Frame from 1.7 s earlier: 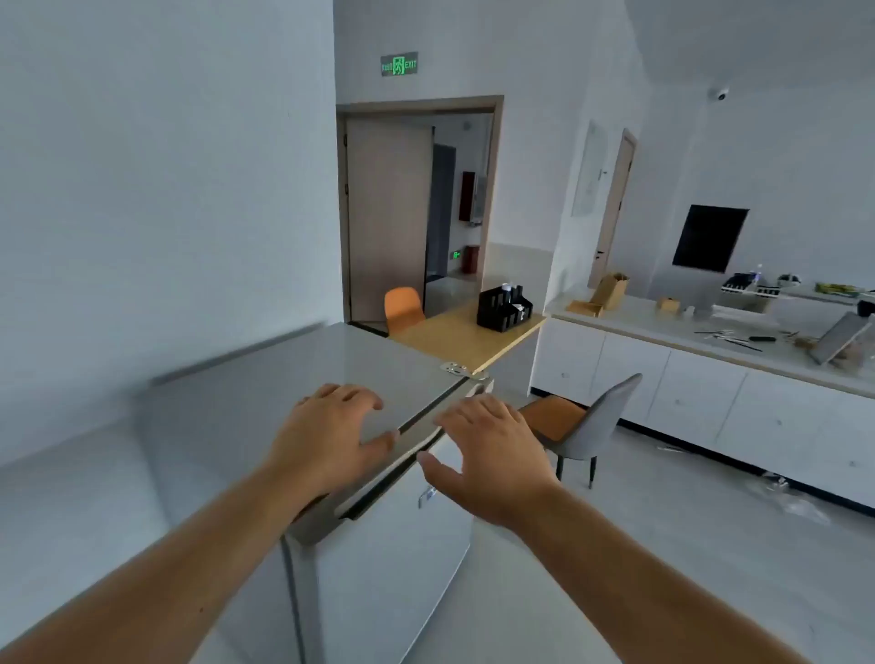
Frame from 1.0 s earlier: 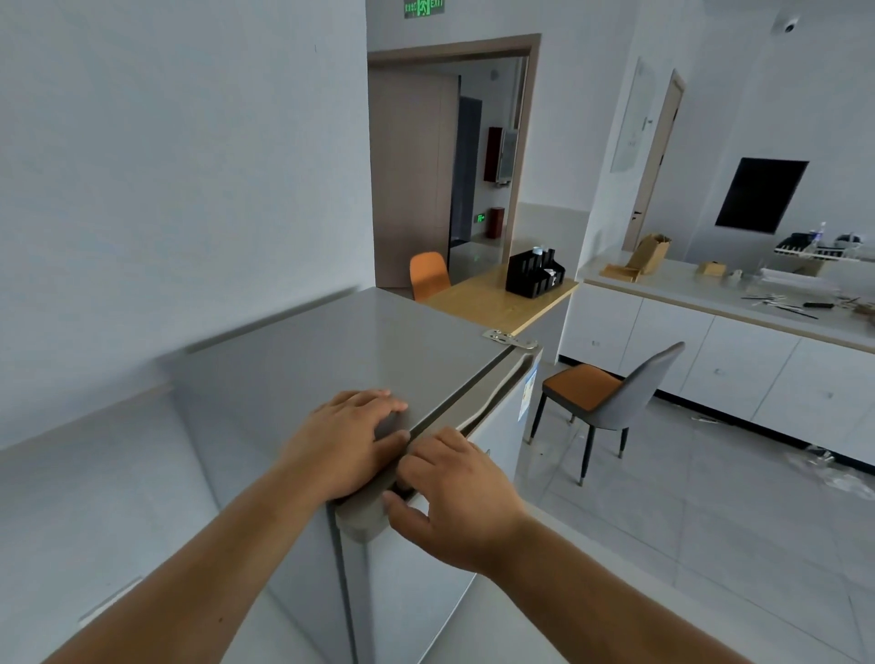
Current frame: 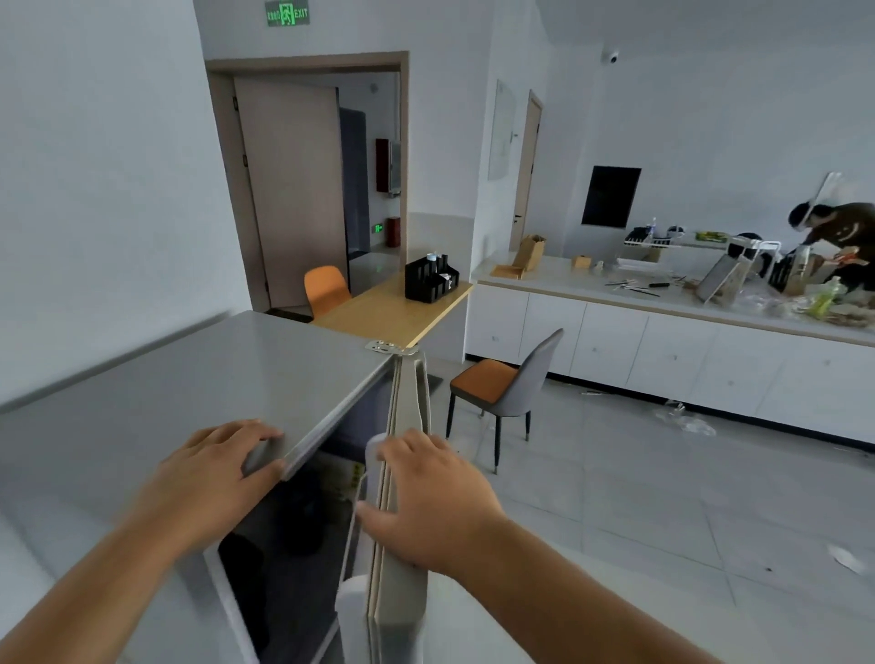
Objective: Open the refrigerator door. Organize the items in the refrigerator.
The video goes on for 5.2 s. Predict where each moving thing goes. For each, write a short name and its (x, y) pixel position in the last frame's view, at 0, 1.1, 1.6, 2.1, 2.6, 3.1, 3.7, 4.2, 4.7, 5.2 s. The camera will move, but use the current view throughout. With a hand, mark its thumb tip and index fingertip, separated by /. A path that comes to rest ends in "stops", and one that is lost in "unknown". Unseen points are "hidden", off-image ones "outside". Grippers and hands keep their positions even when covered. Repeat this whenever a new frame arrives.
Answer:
mini fridge door: (396, 527) (529, 485) (530, 476) (515, 454) stops
white bread bag with yellow label: hidden (344, 491) (344, 491) (344, 491) (344, 491) (338, 482) (340, 474) (338, 475) stops
left hand: (280, 457)/(278, 433) (280, 457)/(276, 423) (278, 465)/(271, 438) (355, 538)/(345, 516) (370, 546)/(356, 535) (352, 519)/(336, 513) (362, 504)/(337, 499) (356, 508)/(332, 509) (342, 524)/(332, 521) (348, 510)/(332, 505)
right hand: (357, 500)/(375, 458) (583, 438)/(559, 402) (552, 440)/(549, 388) (431, 516)/(420, 467) (368, 509)/(375, 479) (347, 483)/(355, 470) (359, 472)/(364, 480) (356, 474)/(358, 482) (341, 505)/(350, 485) (346, 488)/(348, 473)

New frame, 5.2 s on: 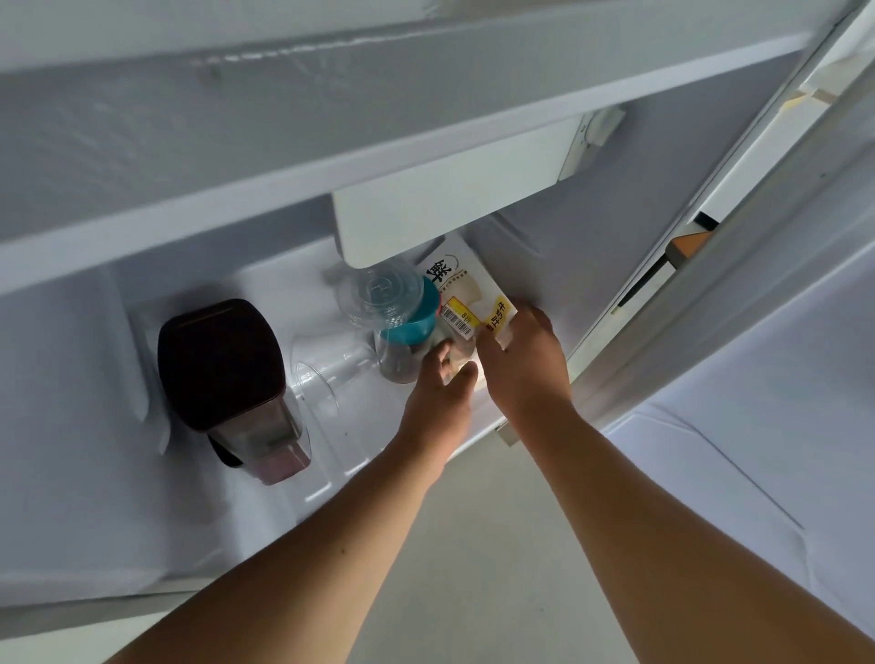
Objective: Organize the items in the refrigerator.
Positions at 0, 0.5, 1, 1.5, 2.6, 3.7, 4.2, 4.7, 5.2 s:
white bread bag with yellow label: (468, 304) (459, 321) stops
clear bottle with teal lid: (407, 333) (407, 333) (407, 333) (407, 333) (407, 333) (404, 326) (381, 316) stops
clear plastic cup: (381, 293) (381, 293) (396, 293) (412, 299) (416, 421) (424, 435) (412, 434) (398, 433) (401, 423)
clear plastic cup: (331, 364) (331, 364) (331, 364) (331, 364) (331, 364) (331, 364) (331, 364) (414, 395) (407, 398)
left hand: (473, 363)/(452, 338) (348, 341)/(367, 351) (357, 303)/(369, 305) (372, 306)/(379, 312) (391, 435)/(380, 431) (404, 366)/(409, 349) (389, 420)/(373, 391) (373, 434)/(379, 423) (387, 436)/(392, 412)
right hand: (483, 325)/(496, 303) (448, 297)/(458, 268) (431, 281)/(428, 255) (459, 287)/(454, 264) (447, 423)/(447, 396) (418, 383)/(403, 369) (404, 419)/(386, 391) (384, 386)/(419, 367) (375, 417)/(411, 352)

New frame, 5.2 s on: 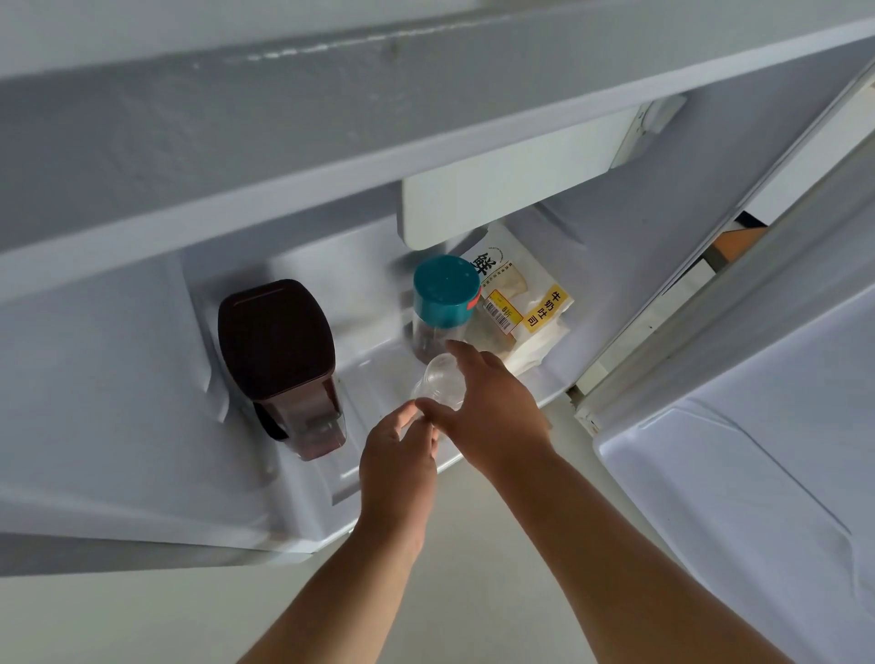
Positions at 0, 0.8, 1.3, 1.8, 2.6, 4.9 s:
clear plastic cup: (435, 408) (412, 414) stops
clear plastic cup: (444, 383) (392, 432) stops
container with dark brown lid: (280, 352) (281, 346) (284, 341) (365, 318) (366, 352) (394, 353)
container with dark brown lid: (313, 435) (313, 435) (313, 435) (313, 435) (313, 435) (303, 388)
left hand: (421, 420)/(426, 397) (308, 367)/(377, 379) (303, 362)/(366, 368) (391, 336)/(445, 351) (390, 370)/(423, 384) (378, 504)/(362, 476)
right hand: (411, 401)/(447, 340) (355, 308)/(364, 335) (309, 316)/(328, 339) (397, 303)/(410, 336) (397, 371)/(411, 375) (328, 456)/(283, 407)

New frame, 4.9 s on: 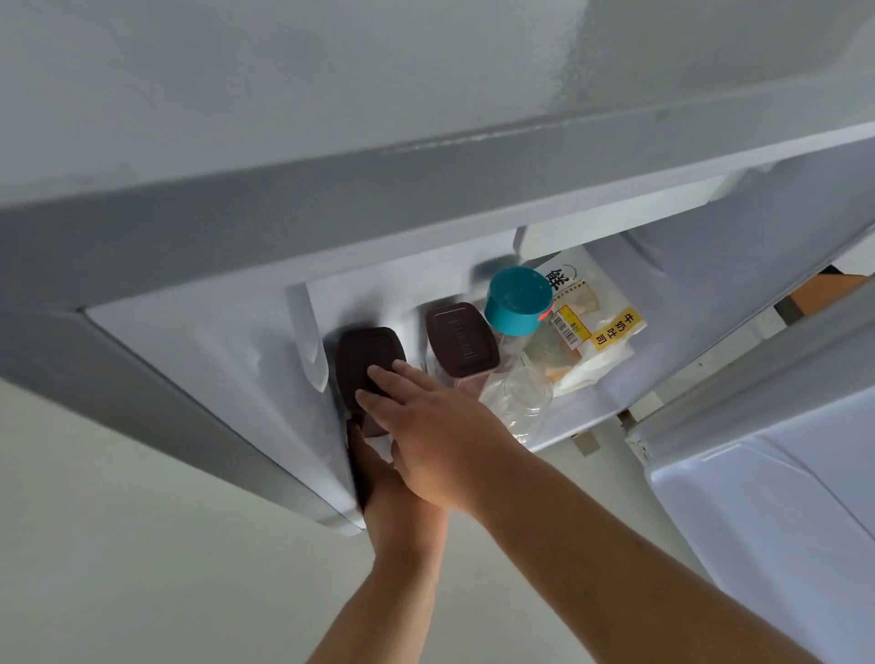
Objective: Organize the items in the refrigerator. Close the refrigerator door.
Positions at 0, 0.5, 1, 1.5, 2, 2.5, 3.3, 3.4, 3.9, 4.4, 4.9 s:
clear plastic cup: (518, 404) (518, 404) (518, 404) (550, 403) (565, 439) outside outside outside (185, 640) (222, 534) (253, 529)
clear plastic cup: (518, 393) (518, 393) (518, 393) (557, 391) (573, 430) outside outside outside (185, 630) (225, 524) (257, 519)
container with dark brown lid: (372, 374) (394, 359) (405, 377) stops
right hand: (395, 439)/(359, 388) (411, 421)/(376, 376) (509, 383)/(495, 358) (555, 373)/(551, 386) (557, 400)/(553, 415) (635, 573)/(615, 573) outside outside (277, 570)/(311, 554) (279, 520)/(306, 516) (289, 513)/(318, 515)

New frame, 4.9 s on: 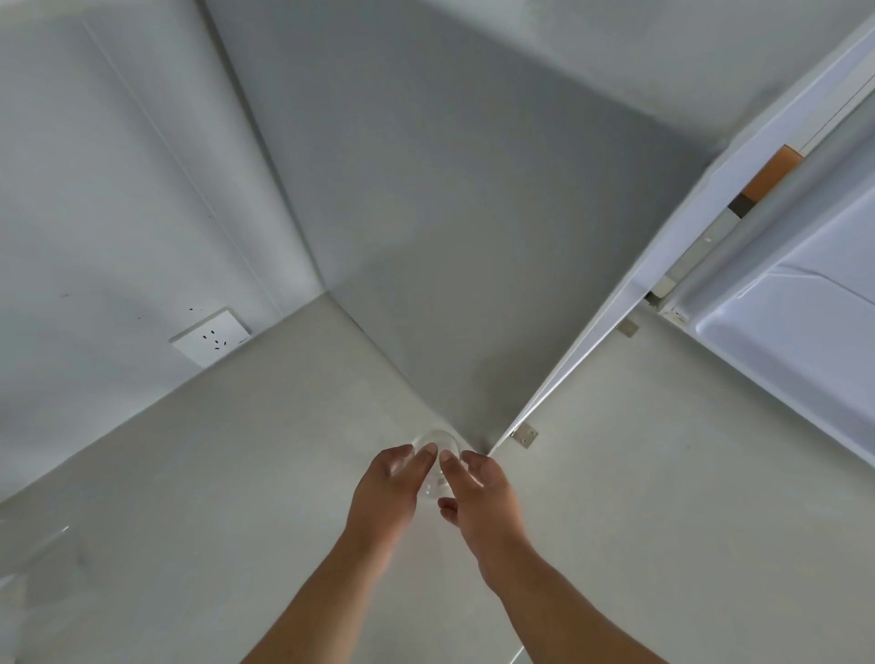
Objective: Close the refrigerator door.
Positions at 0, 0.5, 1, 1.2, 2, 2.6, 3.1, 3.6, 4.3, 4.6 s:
mini fridge door: (800, 281) (800, 281) (800, 281) (800, 281) (871, 329) (868, 337) (821, 318) (752, 313) outside outside
left hand: (431, 443)/(417, 446) (445, 457)/(424, 475) (835, 495)/(777, 411) outside outside outside outside outside outside unknown
right hand: (447, 452)/(457, 452) (487, 466)/(490, 460) (809, 434)/(792, 410) outside outside outside unknown

